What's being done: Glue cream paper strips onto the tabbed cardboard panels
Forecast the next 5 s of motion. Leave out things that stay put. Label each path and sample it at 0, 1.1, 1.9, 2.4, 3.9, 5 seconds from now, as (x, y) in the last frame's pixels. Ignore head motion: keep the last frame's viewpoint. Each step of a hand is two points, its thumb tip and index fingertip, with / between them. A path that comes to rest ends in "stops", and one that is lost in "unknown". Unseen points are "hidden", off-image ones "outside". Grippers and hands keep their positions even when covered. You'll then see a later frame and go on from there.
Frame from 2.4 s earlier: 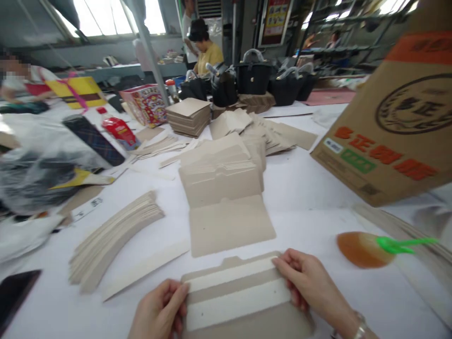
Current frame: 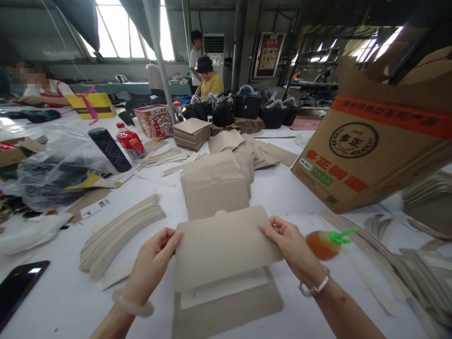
tabbed cardboard panel: (226, 246) (222, 283) (223, 290) stops
amber glue bottle with green nozzle: (322, 245) (322, 245) (323, 242) (342, 290) (303, 301) (313, 307)
left hand: (182, 234)/(180, 246) (222, 304)/(233, 295) (226, 314)/(237, 299) (217, 316)/(237, 300) (213, 314)/(235, 299) (212, 313)/(235, 299)
right hand: (260, 223)/(262, 231) (264, 266)/(272, 277) (314, 247)/(323, 238) (366, 285)/(342, 263) (296, 314)/(305, 278) (304, 317)/(314, 283)

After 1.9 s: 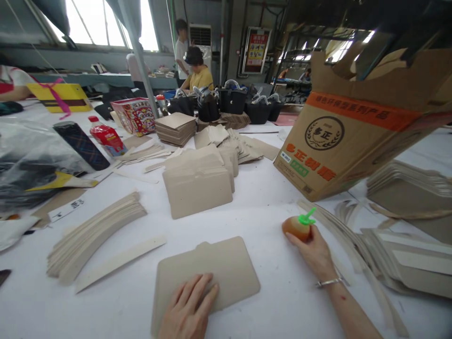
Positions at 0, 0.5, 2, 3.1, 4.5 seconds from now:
amber glue bottle with green nozzle: (297, 229) (309, 268) (275, 284) (283, 289) (208, 290)
left hand: (205, 303)/(217, 288) (196, 306)/(216, 289) (194, 305)/(215, 288) (193, 304)/(215, 289) outside/(192, 321)
right hand: (290, 233)/(298, 225) (327, 262)/(310, 246) (268, 294)/(276, 262) (275, 296)/(284, 265) (195, 303)/(213, 263)

